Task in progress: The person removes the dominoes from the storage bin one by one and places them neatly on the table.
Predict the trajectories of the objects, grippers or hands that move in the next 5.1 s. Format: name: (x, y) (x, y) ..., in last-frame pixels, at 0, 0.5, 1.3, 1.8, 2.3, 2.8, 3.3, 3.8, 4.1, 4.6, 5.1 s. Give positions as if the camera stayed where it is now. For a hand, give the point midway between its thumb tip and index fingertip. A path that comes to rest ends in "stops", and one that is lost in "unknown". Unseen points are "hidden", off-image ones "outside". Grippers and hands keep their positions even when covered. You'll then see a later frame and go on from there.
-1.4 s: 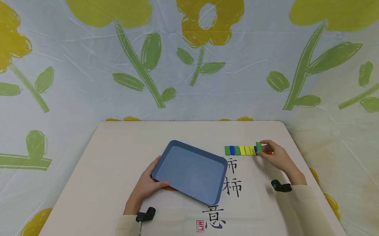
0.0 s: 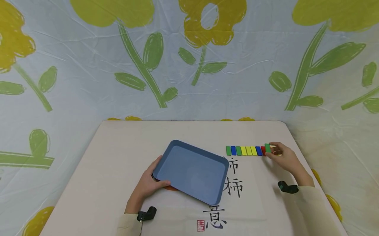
green domino: (268, 148) (272, 148) (277, 148) (279, 148) stops
right hand: (268, 149) (272, 149) (278, 150) (279, 150) (281, 150) (282, 151) stops

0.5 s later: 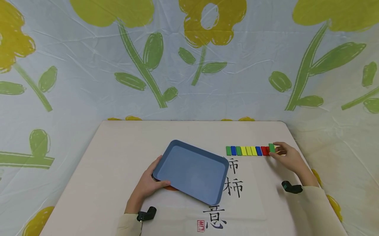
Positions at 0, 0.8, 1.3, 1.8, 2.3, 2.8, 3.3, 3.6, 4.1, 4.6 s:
green domino: (272, 148) (277, 148) (279, 148) stops
right hand: (272, 149) (278, 150) (280, 150) (281, 150) (282, 151) stops

